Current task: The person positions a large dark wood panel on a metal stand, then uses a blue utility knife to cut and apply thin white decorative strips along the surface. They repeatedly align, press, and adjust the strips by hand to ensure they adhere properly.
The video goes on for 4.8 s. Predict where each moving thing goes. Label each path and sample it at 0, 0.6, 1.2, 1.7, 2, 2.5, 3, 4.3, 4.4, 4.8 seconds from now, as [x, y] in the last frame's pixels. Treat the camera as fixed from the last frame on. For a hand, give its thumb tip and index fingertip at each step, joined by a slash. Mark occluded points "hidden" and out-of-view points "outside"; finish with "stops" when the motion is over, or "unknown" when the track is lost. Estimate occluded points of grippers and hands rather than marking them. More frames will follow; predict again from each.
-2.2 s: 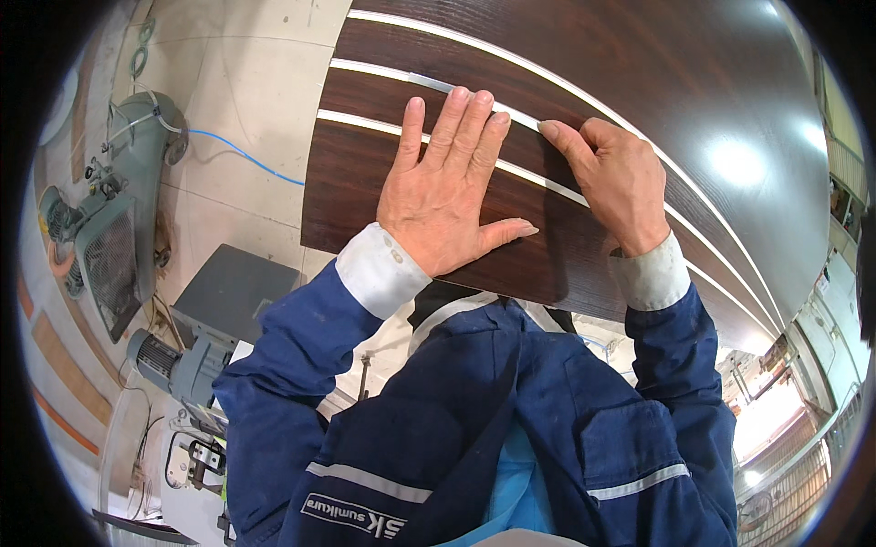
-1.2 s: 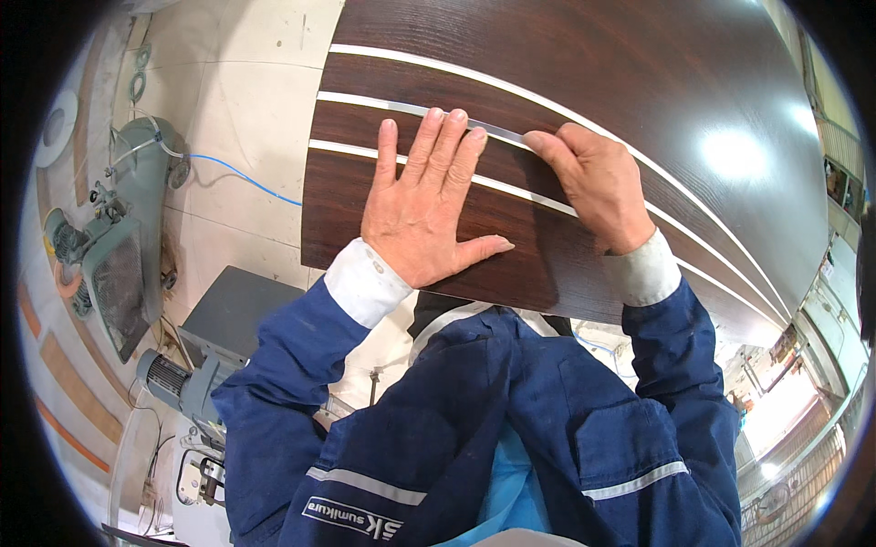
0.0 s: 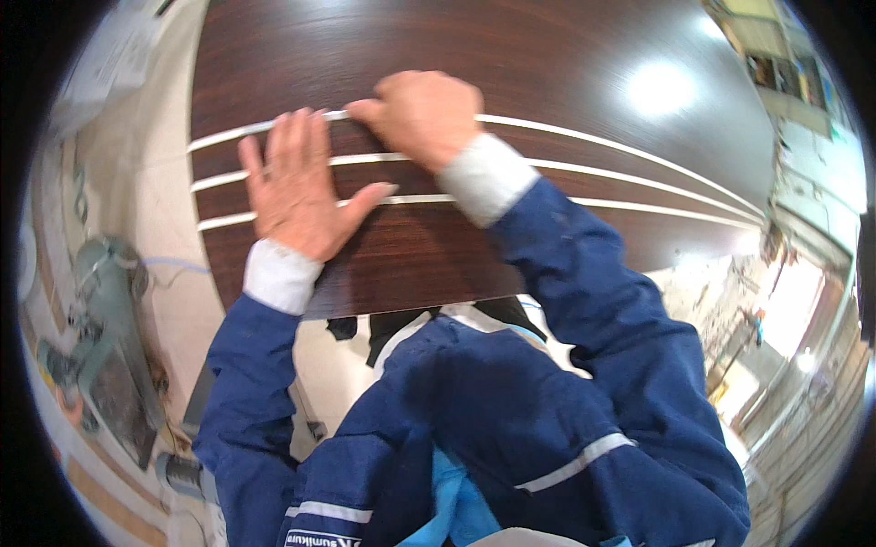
short flat metal strip: [334, 115] [578, 168] [686, 169] [684, 169] [684, 168] [687, 191] [686, 192] [684, 210] [685, 208] [720, 234]
left hand: [381, 190]/[317, 116] [584, 274]/[595, 210] [680, 223]/[682, 176] [684, 221]/[681, 172] [683, 209]/[681, 167] [688, 243]/[685, 195] [690, 239]/[686, 195] [679, 255]/[685, 214] [673, 251]/[684, 212] [687, 266]/[702, 238]
right hand: [355, 109]/[391, 110] [616, 182]/[608, 200] [692, 170]/[695, 176] [693, 171]/[698, 177] [694, 172]/[693, 176] [695, 193]/[695, 196] [694, 194]/[697, 199] [691, 210]/[688, 208] [692, 209]/[688, 209] [719, 253]/[709, 259]

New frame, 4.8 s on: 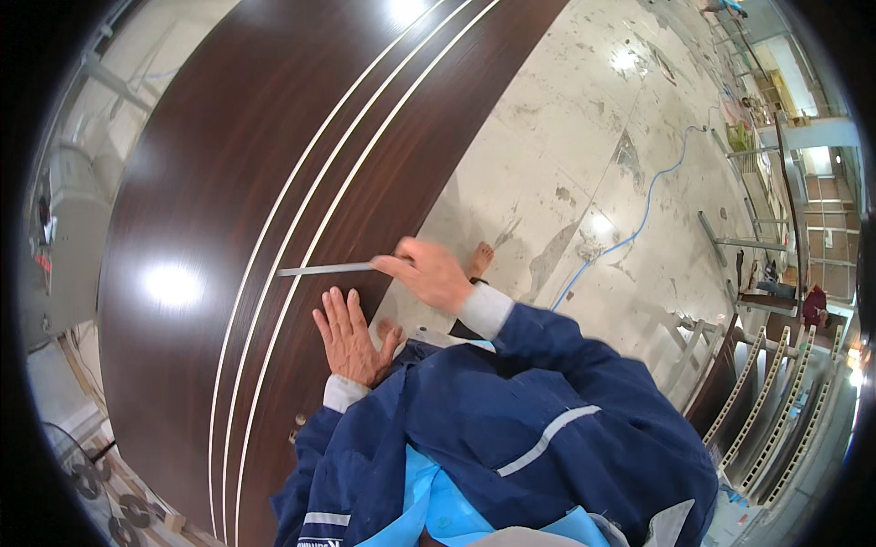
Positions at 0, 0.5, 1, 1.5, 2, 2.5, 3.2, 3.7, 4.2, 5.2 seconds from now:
short flat metal strip: [333, 268] [544, 129] [574, 36] outside outside outside outside outside outside outside
left hand: [394, 331]/[348, 293] [484, 148]/[440, 114] [533, 34]/[493, 10] [528, 11]/outside outside outside outside outside outside unknown
right hand: [381, 264]/[406, 270] [581, 141]/[589, 163] [599, 41]/[613, 59] outside outside outside outside outside outside outside

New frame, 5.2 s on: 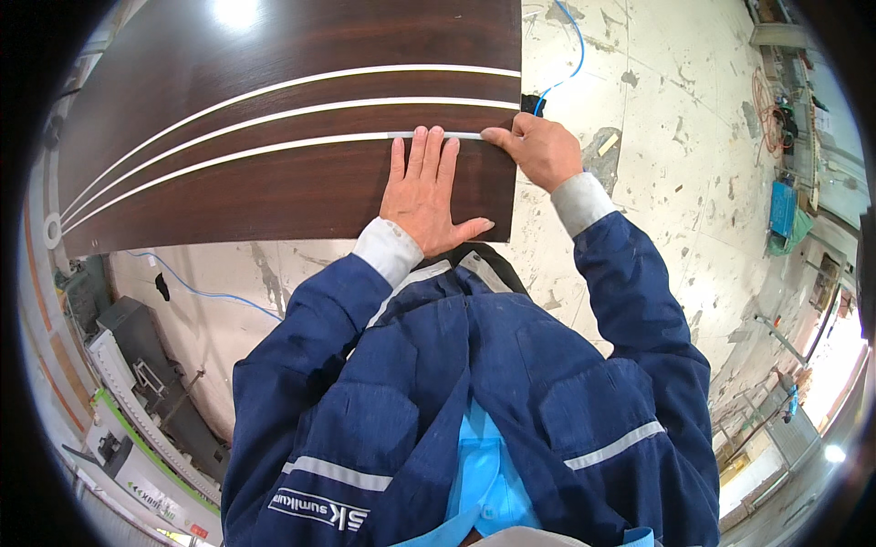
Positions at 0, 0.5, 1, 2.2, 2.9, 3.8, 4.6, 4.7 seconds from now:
short flat metal strip: [446, 135] [458, 211] [465, 253] hidden hidden hidden hidden hidden
right hand: [486, 131]/[523, 146] [588, 201]/[591, 197] [465, 242]/[469, 226] [307, 254]/[313, 216] [315, 311]/[324, 314] [655, 207]/[649, 214] outside outside

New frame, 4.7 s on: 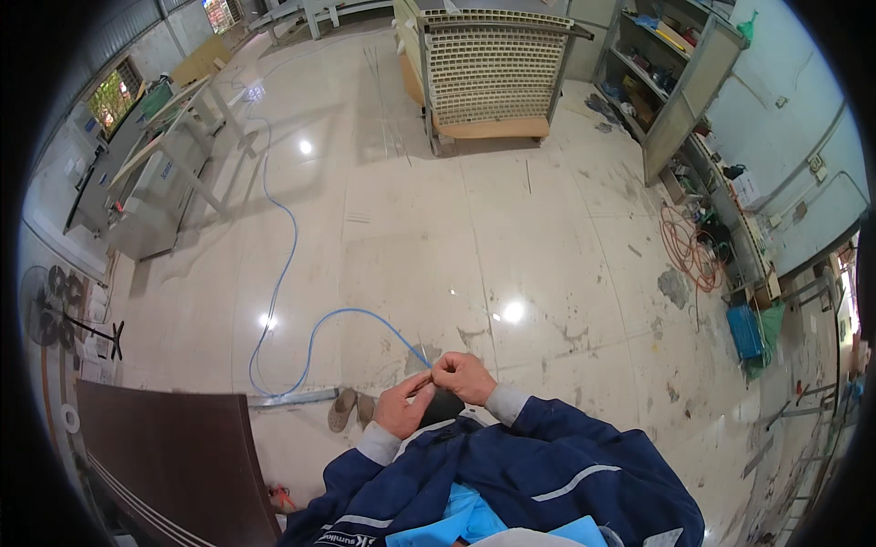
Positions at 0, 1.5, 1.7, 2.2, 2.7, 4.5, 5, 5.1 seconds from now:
long silver trim strip: hidden hidden hidden [451, 9] [452, 12] [482, 45] [493, 89] [493, 75]
left hand: [430, 388]/[428, 373] [435, 13]/[437, 19] [449, 13]/[455, 21] [449, 12]/[453, 16] [451, 13]/[454, 17] [473, 21]/[477, 24] [449, 7]/[454, 9] [457, 11]/[462, 13]
right hand: [433, 373]/[437, 378] [455, 17]/[461, 21] [454, 16]/[461, 20] [456, 15]/[454, 21] [455, 16]/[455, 21] [487, 74]/[493, 77] [539, 175]/[544, 177] [528, 154]/[533, 156]

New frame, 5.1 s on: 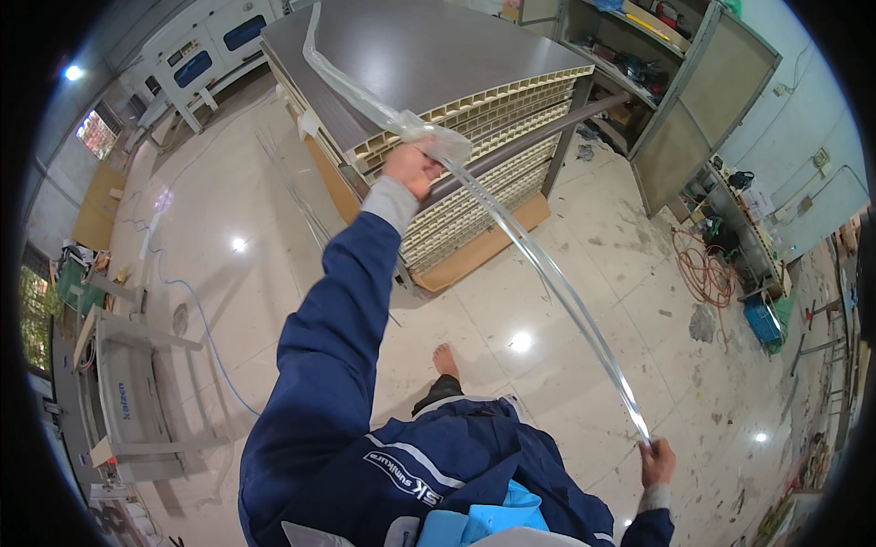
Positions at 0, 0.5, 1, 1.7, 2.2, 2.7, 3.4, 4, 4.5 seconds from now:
long clear plastic sleeve: [353, 93] [277, 105] [269, 74] hidden hidden hidden hidden hidden hidden
long silver trim strip: [517, 235] [520, 209] [400, 371] [684, 441] outside hidden outside outside outside
left hand: [431, 134]/[440, 134] [345, 107]/[347, 102] [194, 237]/[185, 242] [576, 427]/[630, 361] [554, 539]/[560, 536] outside outside outside unknown
right hand: [641, 444]/[650, 451] [691, 435]/[692, 444] [751, 470]/[748, 472] [763, 505]/[762, 503] unknown

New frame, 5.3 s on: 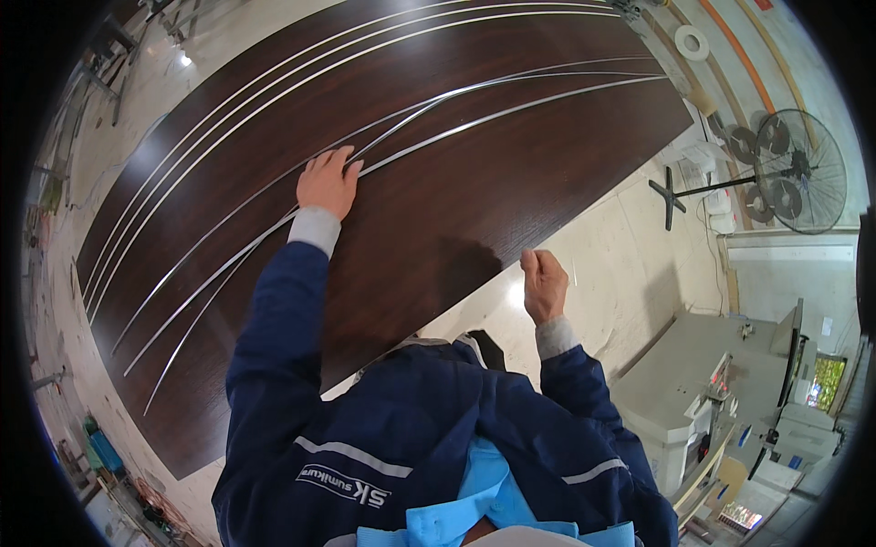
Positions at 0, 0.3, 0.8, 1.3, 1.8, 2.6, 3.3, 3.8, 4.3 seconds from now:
long silver trim strip: [359, 155] [359, 155] [412, 172] [411, 177] [407, 172] [413, 163] [422, 179] [425, 177] [418, 159]
long silver trim strip: [335, 142] [356, 137] [396, 125] stops
left hand: [355, 167]/[347, 155] [360, 155]/[355, 157] [378, 162]/[366, 174] [404, 150]/[391, 157] [364, 188]/[351, 177] [395, 151]/[386, 155] [400, 138]/[390, 151] [398, 145]/[392, 159] [393, 148]/[386, 149]
right hand: [521, 254]/[523, 261] [505, 173]/[511, 176] [501, 109]/[501, 115] [480, 116]/[492, 123] [492, 117]/[486, 107] [472, 105]/[470, 106] [494, 108]/[492, 120] [495, 99]/[495, 113] [480, 111]/[470, 109]

